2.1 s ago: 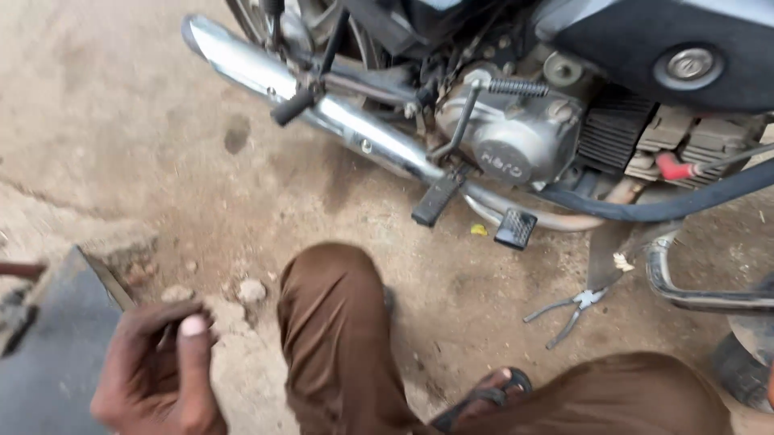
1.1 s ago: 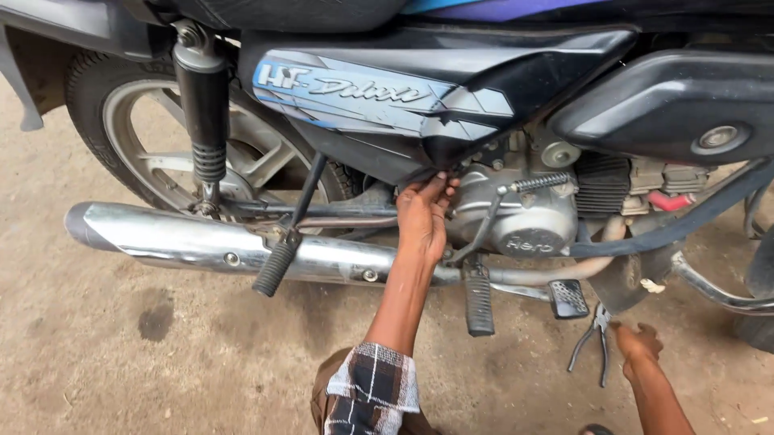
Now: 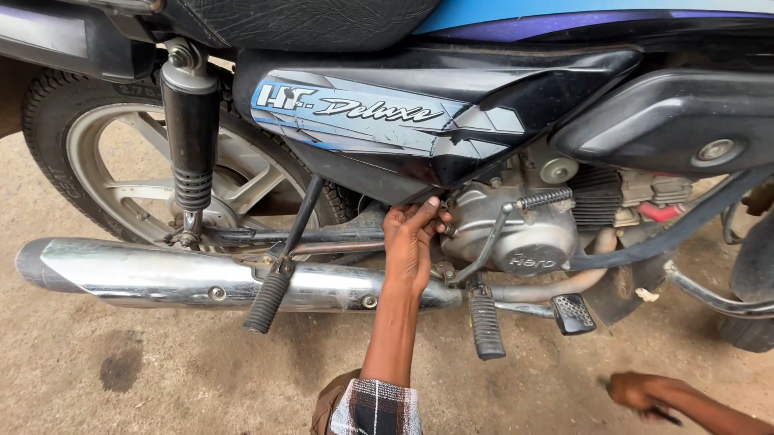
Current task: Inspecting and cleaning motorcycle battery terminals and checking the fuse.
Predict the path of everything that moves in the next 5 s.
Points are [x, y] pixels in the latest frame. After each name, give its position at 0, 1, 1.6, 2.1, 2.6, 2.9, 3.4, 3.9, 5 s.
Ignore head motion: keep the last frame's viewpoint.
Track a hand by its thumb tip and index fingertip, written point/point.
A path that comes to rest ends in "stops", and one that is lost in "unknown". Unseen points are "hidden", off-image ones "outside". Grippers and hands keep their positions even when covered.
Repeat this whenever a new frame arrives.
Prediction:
metal pliers: [647, 405] [475, 237] [488, 241] [491, 264] [483, 250] [487, 247] [505, 224] [491, 232] [488, 235]
left hand: [434, 201]/[430, 197] [428, 188]/[434, 193] [428, 186]/[433, 192] [430, 187]/[434, 193] [421, 184]/[427, 190] stops
right hand: [617, 380]/[622, 377] [488, 232]/[466, 247] [490, 223]/[481, 247] [499, 290]/[506, 289] [492, 232]/[466, 252] [493, 228]/[481, 251] [499, 226]/[498, 251] [498, 244]/[492, 263] [503, 278]/[512, 256]

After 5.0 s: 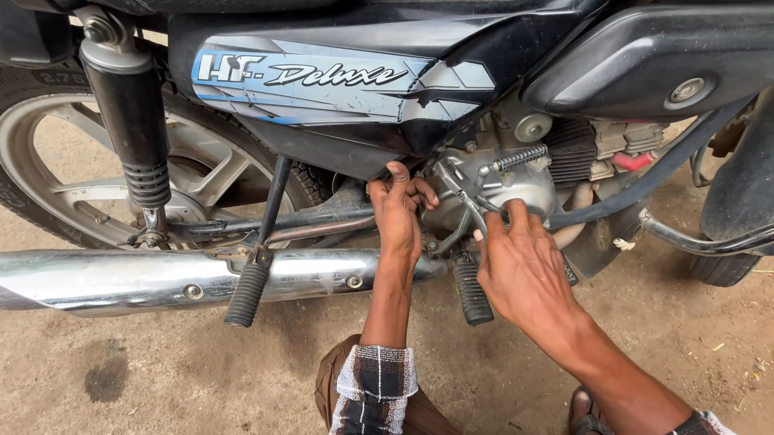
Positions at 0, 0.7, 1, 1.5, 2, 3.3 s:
metal pliers: [472, 207] [503, 159] [485, 169] [465, 223] [465, 207] [474, 387]
HF Deluxe side cover panel: [365, 89] [365, 89] [365, 89] [365, 89] [365, 89] [372, 117]
left hand: [394, 164]/[401, 171] [390, 165]/[398, 174] [391, 164]/[410, 175] [389, 163]/[407, 180] [390, 168]/[399, 164] [215, 110]/[239, 104]
right hand: [489, 250]/[497, 226] [522, 201]/[526, 172] [519, 190]/[515, 166] [477, 221]/[478, 232] [476, 209]/[471, 238] [482, 426]/[473, 404]

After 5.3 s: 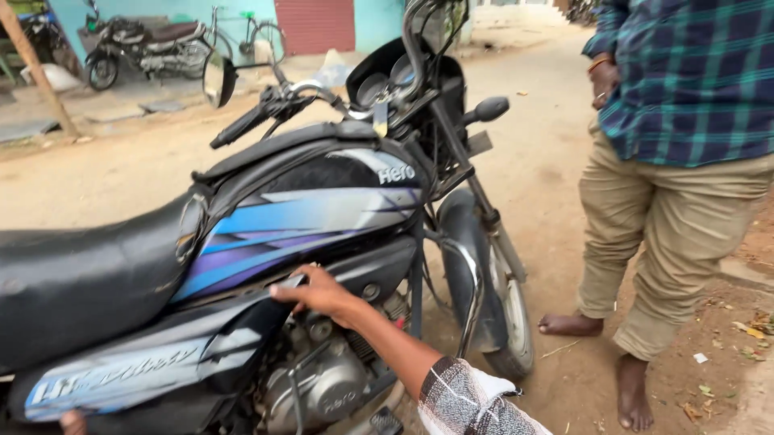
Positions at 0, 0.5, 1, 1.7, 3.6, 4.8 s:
HF Deluxe side cover panel: [157, 369] [154, 353] [159, 372] outside outside hidden
right hand: [276, 286]/[290, 280] [285, 283]/[279, 270] [283, 301]/[281, 289] [253, 333]/[247, 310] outside outside

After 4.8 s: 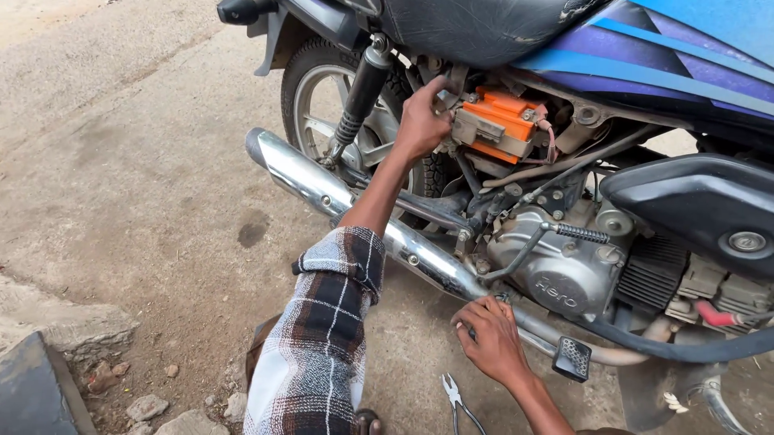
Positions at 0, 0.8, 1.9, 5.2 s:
narrow fuse box lid: [480, 126] [480, 126] [473, 143] hidden
left hand: [451, 113]/[449, 96] [431, 117]/[443, 106] [421, 124]/[436, 117] [203, 265]/[224, 263]
right hand: [461, 331]/[459, 327] [435, 303]/[436, 277] [453, 139]/[461, 122] [429, 269]/[419, 237]

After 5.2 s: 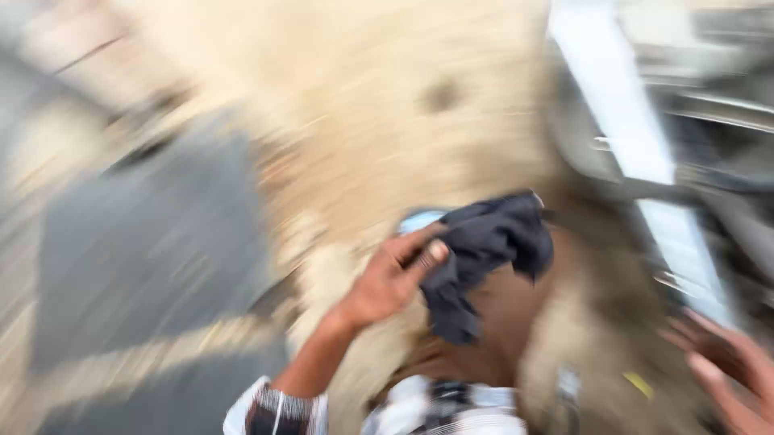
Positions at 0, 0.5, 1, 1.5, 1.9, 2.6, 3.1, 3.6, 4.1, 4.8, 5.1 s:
dark cleaning cloth: [481, 251] outside outside outside outside outside outside outside outside outside outside
left hand: [443, 250]/[452, 243] [670, 221]/[676, 198] [624, 154]/[616, 139] [613, 154]/[606, 138] [604, 163]/[600, 144] [612, 155]/[596, 151] [613, 154]/[601, 142] [613, 147]/[597, 145] [614, 152]/[599, 143] [612, 151]/[594, 148] [612, 151]/[594, 148]
right hand: [734, 373]/[732, 317] outside outside outside outside outside outside outside outside outside outside

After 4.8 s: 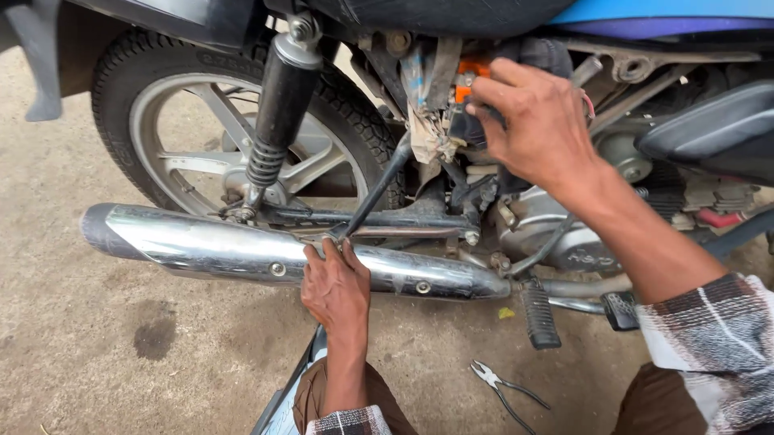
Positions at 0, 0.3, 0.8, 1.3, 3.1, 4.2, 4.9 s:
dark cleaning cloth: [520, 85] [552, 118] [555, 81] [595, 82] hidden [556, 148] [522, 136]
right hand: [480, 111]/[487, 99] [540, 112]/[552, 95] [487, 115]/[498, 110] [546, 121]/[552, 110] unknown

